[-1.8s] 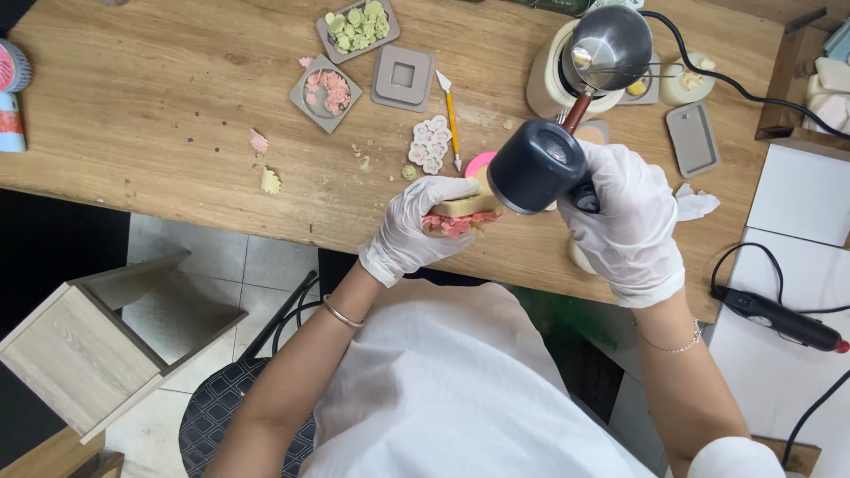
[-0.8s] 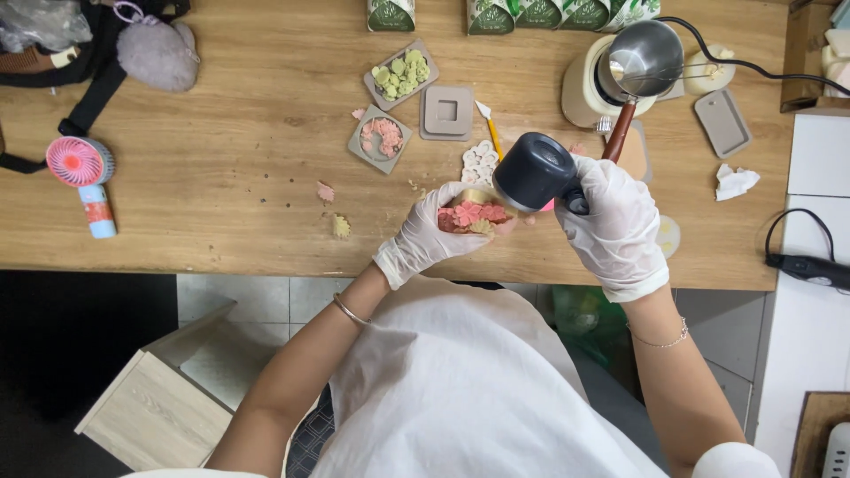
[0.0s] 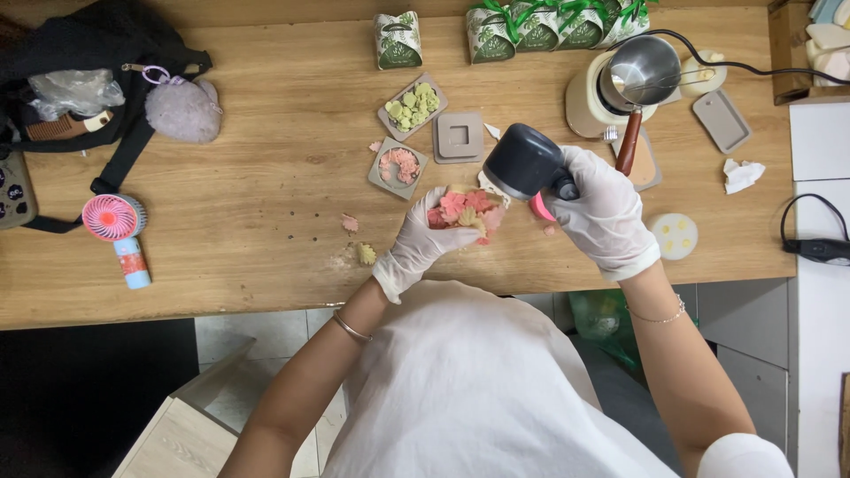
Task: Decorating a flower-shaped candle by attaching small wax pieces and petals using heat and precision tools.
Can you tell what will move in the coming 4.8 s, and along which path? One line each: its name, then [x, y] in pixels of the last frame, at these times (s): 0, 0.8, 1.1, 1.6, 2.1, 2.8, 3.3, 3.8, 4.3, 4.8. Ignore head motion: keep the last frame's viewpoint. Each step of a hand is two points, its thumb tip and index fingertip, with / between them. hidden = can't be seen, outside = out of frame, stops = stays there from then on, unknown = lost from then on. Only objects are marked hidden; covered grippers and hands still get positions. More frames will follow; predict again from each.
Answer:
pink flower-decorated wax candle: [467, 212] [459, 225] [462, 237] [471, 245] [425, 238] [399, 234] [412, 230] [406, 236] stops
dark navy handheld fan: [533, 165] [520, 179] [516, 211] [523, 219] [486, 226] [455, 214] [467, 223] [455, 227] [459, 235] [460, 240]
left hand: [475, 232]/[466, 197] [407, 190]/[459, 199] [413, 190]/[464, 213] [436, 190]/[486, 221] [392, 186]/[438, 209] [366, 174]/[420, 205] [375, 171]/[428, 199] [370, 181]/[422, 208] [375, 187]/[421, 214] [379, 191]/[426, 221]
right hand: [546, 189]/[547, 158] [513, 212]/[514, 193] [512, 232]/[502, 213] [514, 237]/[508, 217] [473, 245]/[472, 222] [446, 222]/[449, 208] [455, 234]/[464, 222] [440, 240]/[442, 220] [444, 247]/[446, 227] [441, 252]/[441, 234]

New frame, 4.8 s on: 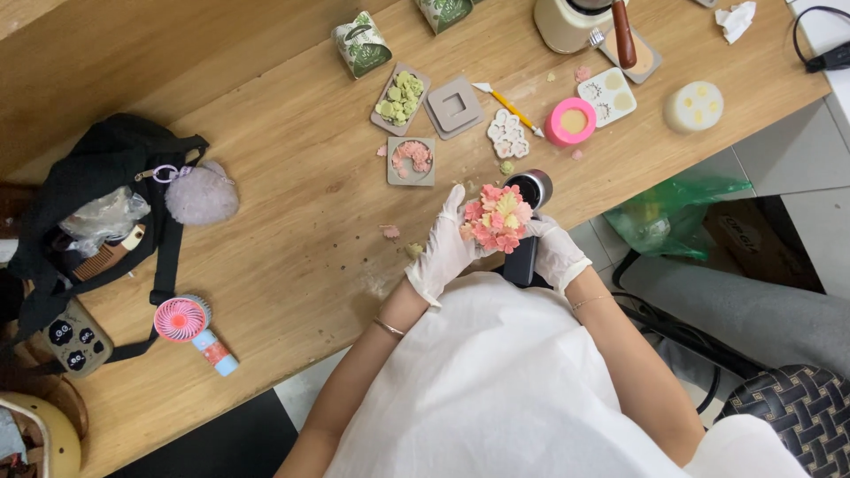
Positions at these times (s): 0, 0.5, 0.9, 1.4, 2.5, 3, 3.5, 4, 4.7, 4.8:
pink flower-decorated wax candle: [495, 218] [474, 220] [468, 224] [466, 230] [435, 200] [467, 230] [461, 232] [463, 227] [462, 210] [460, 212]
dark navy handheld fan: [530, 206] [506, 218] [501, 220] [499, 226] [513, 198] [494, 214] [497, 217] stops
left hand: [455, 188]/[502, 196] [436, 192]/[477, 203] [433, 193]/[474, 206] [424, 197]/[465, 211] [404, 200]/[426, 189] [450, 242]/[459, 217] [456, 255]/[466, 219] [455, 249]/[464, 219] [432, 211]/[461, 201] [455, 237]/[464, 210]
right hand: [520, 222]/[510, 211] [499, 234]/[490, 220] [497, 237]/[488, 228] [494, 238]/[483, 228] [501, 223]/[502, 196] [496, 239]/[484, 217] [500, 240]/[491, 224] [501, 237]/[496, 221] [504, 235]/[502, 218] [504, 235]/[502, 218]

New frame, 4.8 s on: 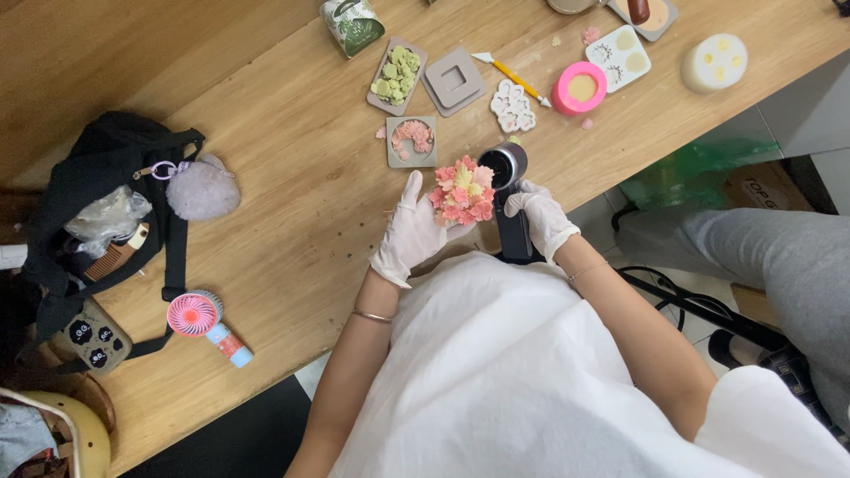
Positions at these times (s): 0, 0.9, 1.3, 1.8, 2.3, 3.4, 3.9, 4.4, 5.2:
pink flower-decorated wax candle: [462, 191] [462, 202] [456, 201] [454, 200] [460, 213] [469, 204] [460, 182] [449, 174] [450, 158]
dark navy handheld fan: [507, 193] [506, 193] [505, 193] [502, 193] [503, 202] [509, 196] [508, 194] [522, 180] [509, 192]
left hand: [458, 217]/[467, 189] [464, 228]/[467, 195] [459, 225]/[469, 197] [462, 227]/[465, 194] [417, 181]/[465, 189] [425, 178]/[470, 183] [468, 212]/[467, 184] [406, 170]/[449, 160] [404, 157]/[449, 143]
right hand: [510, 212]/[507, 194] [509, 215]/[496, 195] [508, 214]/[497, 195] [507, 216]/[495, 197] [508, 222]/[493, 201] [507, 214]/[498, 200] [506, 213]/[492, 193] [506, 205]/[519, 171] [506, 191]/[526, 165]

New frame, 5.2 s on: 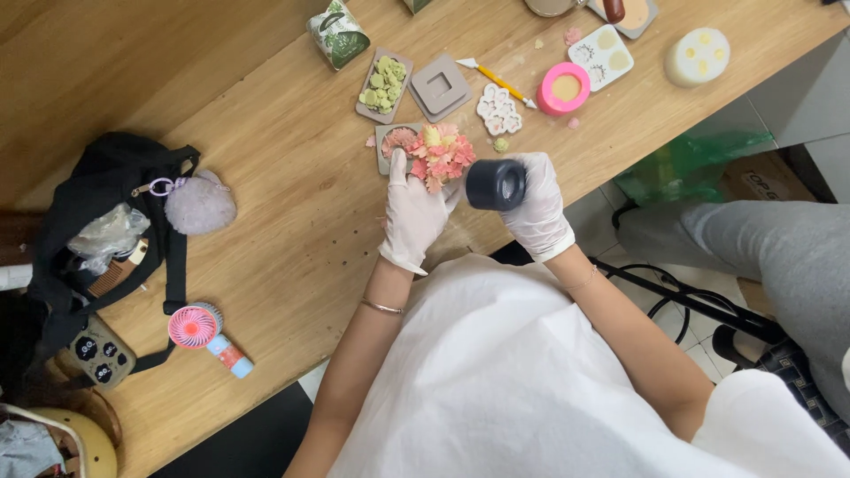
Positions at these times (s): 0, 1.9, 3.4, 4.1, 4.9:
pink flower-decorated wax candle: [440, 155] [472, 134] [560, 71] outside outside
dark navy handheld fan: [499, 186] [637, 238] [643, 90] [719, 62] [719, 62]
left hand: [393, 156]/[439, 140] [446, 148]/[464, 124] [514, 70]/[538, 53] outside unknown
right hand: [497, 185]/[515, 158] [735, 175]/[574, 149] [654, 106]/[636, 69] outside unknown

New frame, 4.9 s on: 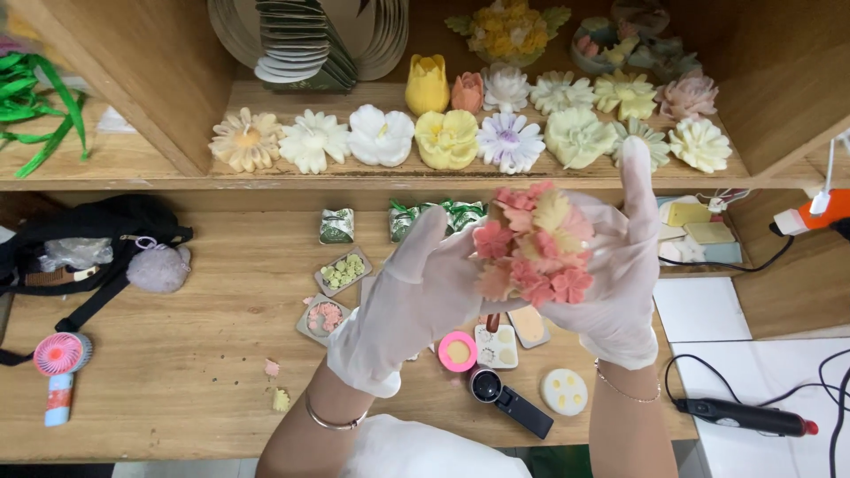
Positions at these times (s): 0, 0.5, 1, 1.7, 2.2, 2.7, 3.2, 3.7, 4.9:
pink flower-decorated wax candle: [534, 247] [537, 239] [510, 248] [426, 393] [368, 351] [362, 351] [377, 346] [380, 344] [358, 346]
yellow sculpting tool with white tips: [404, 302] [404, 302] [404, 302] [404, 302] [404, 302] [416, 301] [431, 343] [416, 340] [405, 353]
left hand: [434, 206]/[529, 217] [435, 259]/[496, 264] [469, 310]/[464, 238] [382, 325]/[440, 340] [312, 315]/[374, 321] [295, 323]/[359, 325] [315, 313]/[368, 297] [314, 312]/[376, 303] [281, 319]/[352, 306]
right hand: [523, 290]/[625, 152] [529, 256]/[573, 173] [495, 291]/[555, 195] [456, 397]/[395, 316] [459, 325]/[458, 314] [419, 312]/[426, 309] [429, 357]/[420, 325] [432, 362]/[418, 326] [424, 377]/[408, 339]

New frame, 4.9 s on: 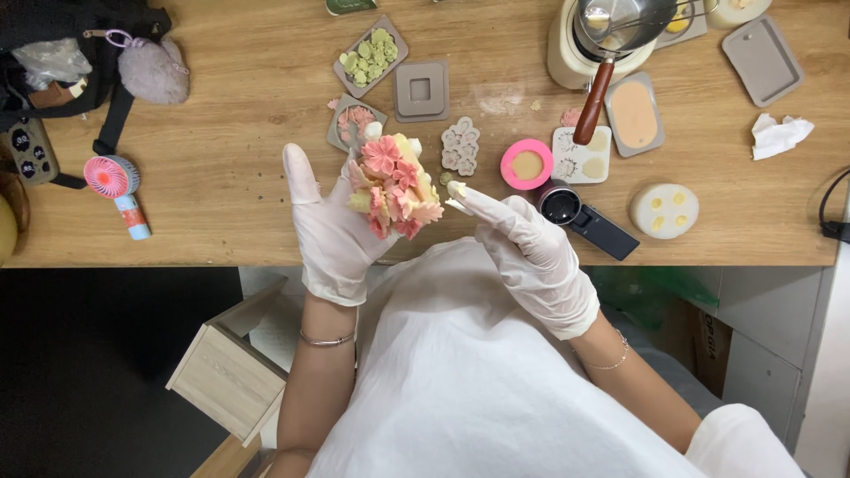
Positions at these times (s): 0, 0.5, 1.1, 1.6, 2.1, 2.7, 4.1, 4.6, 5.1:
pink flower-decorated wax candle: [394, 186] [393, 193] [401, 209] [399, 209] [405, 207] [404, 216] [409, 224] [402, 210] [397, 204]
yellow sculpting tool with white tips: [458, 206] [442, 208] [438, 202] [439, 199] [442, 190] [444, 196] [442, 183] [467, 215] [459, 230]
left hand: [283, 157]/[376, 129] [285, 161]/[373, 137] [295, 168]/[387, 151] [294, 170]/[384, 155] [306, 172]/[391, 149] [301, 174]/[392, 160] [311, 173]/[401, 169] [303, 168]/[394, 152] [291, 170]/[387, 145]
right hand: [486, 234]/[462, 188] [471, 232]/[443, 190] [470, 225]/[440, 182] [469, 221]/[441, 180] [466, 221]/[443, 173] [468, 222]/[444, 179] [466, 219]/[448, 171] [485, 240]/[463, 195] [476, 253]/[457, 210]

